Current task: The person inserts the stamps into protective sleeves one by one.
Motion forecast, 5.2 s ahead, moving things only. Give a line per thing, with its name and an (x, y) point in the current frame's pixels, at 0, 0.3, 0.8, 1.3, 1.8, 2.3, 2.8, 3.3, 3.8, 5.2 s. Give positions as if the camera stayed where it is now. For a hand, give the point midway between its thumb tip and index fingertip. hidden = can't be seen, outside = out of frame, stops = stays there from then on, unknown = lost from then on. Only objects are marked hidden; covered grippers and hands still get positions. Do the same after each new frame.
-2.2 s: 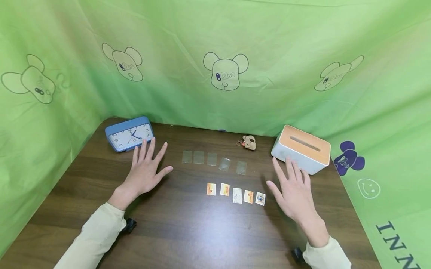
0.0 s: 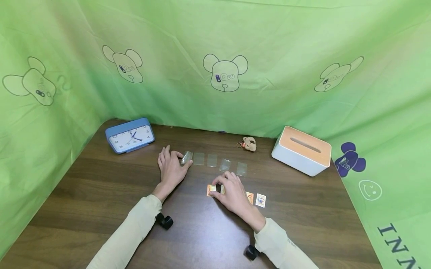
orange and yellow stamp: (211, 191) (211, 191) (210, 192) (211, 185) (220, 174) (222, 171) (220, 173) (219, 174) (219, 173) (214, 172)
clear plastic sleeve: (187, 158) (186, 157) (190, 156) (198, 159) (208, 167) (211, 173) stops
left hand: (188, 161) (188, 162) (191, 161) (198, 162) (206, 170) (210, 176) (211, 178) (211, 179) (214, 176) (214, 174)
right hand: (214, 191) (214, 191) (213, 190) (216, 184) (225, 175) (229, 172) (226, 174) stops

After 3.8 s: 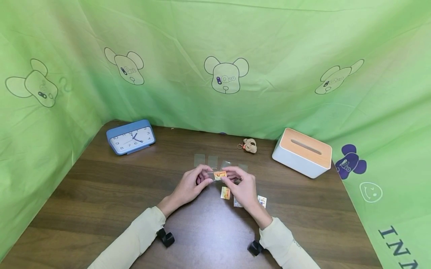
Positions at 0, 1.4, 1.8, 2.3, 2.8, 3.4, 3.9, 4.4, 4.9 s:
orange and yellow stamp: (220, 175) (214, 173) (214, 175) (215, 177) (215, 179) (211, 180) (197, 172) (188, 166) (184, 163)
clear plastic sleeve: (215, 176) (214, 174) (213, 176) (215, 177) (215, 179) (211, 180) (197, 172) (188, 166) (184, 164)
left hand: (215, 177) (215, 176) (215, 177) (218, 179) (216, 178) (210, 179) (197, 172) (188, 167) (183, 163)
right hand: (225, 175) (224, 177) (223, 178) (224, 180) (222, 181) (226, 182) (231, 187) (230, 193) (230, 194)

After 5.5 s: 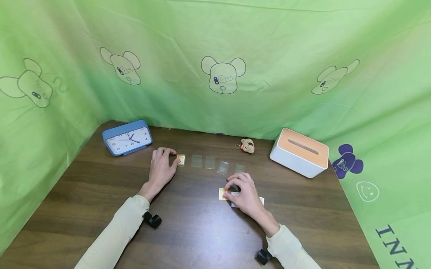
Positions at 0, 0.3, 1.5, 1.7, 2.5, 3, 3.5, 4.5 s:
orange and yellow stamp: (223, 194) (223, 194) (224, 186) (225, 186) (226, 184) stops
clear plastic sleeve: (197, 161) (197, 161) (197, 161) (197, 161) (197, 158) (201, 159) (203, 164) (211, 179)
left hand: (178, 157) (178, 156) (198, 159) (198, 160) (198, 160) (201, 160) (202, 161) (212, 178)
right hand: (228, 195) (228, 195) (231, 186) (232, 186) stops

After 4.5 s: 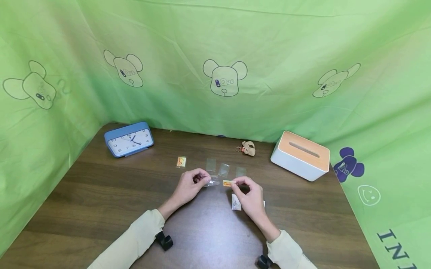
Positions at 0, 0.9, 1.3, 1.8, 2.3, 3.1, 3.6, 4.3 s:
orange and yellow stamp: (228, 183) (224, 184) (223, 185) (222, 185) (221, 182) (221, 184) (219, 185) (217, 184)

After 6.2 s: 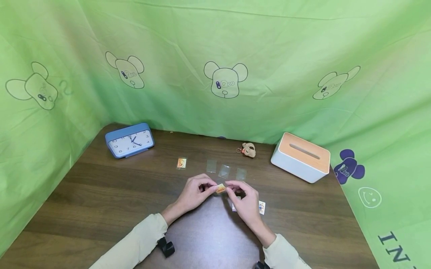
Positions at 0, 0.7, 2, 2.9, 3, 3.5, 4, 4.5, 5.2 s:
orange and yellow stamp: (220, 189) (203, 173) (197, 165) stops
white and grey stamp: (235, 205) (235, 205) (235, 205) (236, 205) (236, 204) (236, 196) (237, 195) (237, 194) (238, 191)
clear plastic sleeve: (220, 189) (202, 174) (197, 166) stops
left hand: (220, 189) (202, 177) (196, 165) (207, 166) (210, 165) (213, 166) (213, 168) (213, 165) (209, 171)
right hand: (229, 187) (241, 189) (241, 204) (242, 204) (242, 202) (244, 197) (245, 195) stops

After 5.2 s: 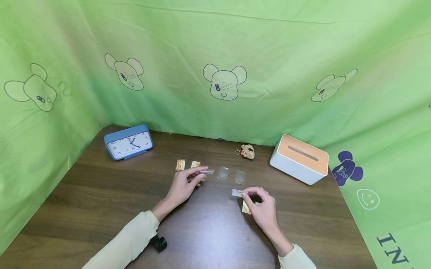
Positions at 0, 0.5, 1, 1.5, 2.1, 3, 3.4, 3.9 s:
white and grey stamp: (237, 193) (237, 192) (236, 192) (234, 192) (228, 190) (226, 193) (225, 193) (222, 194)
clear plastic sleeve: (208, 173) (208, 178) (211, 185) (215, 189) (216, 190) (216, 191) (217, 192) (219, 194)
left hand: (208, 173) (208, 178) (211, 183) (215, 189) (217, 191) stops
right hand: (247, 196) (247, 196) (246, 196) (244, 196) (237, 194) (234, 196) (234, 196) (229, 196)

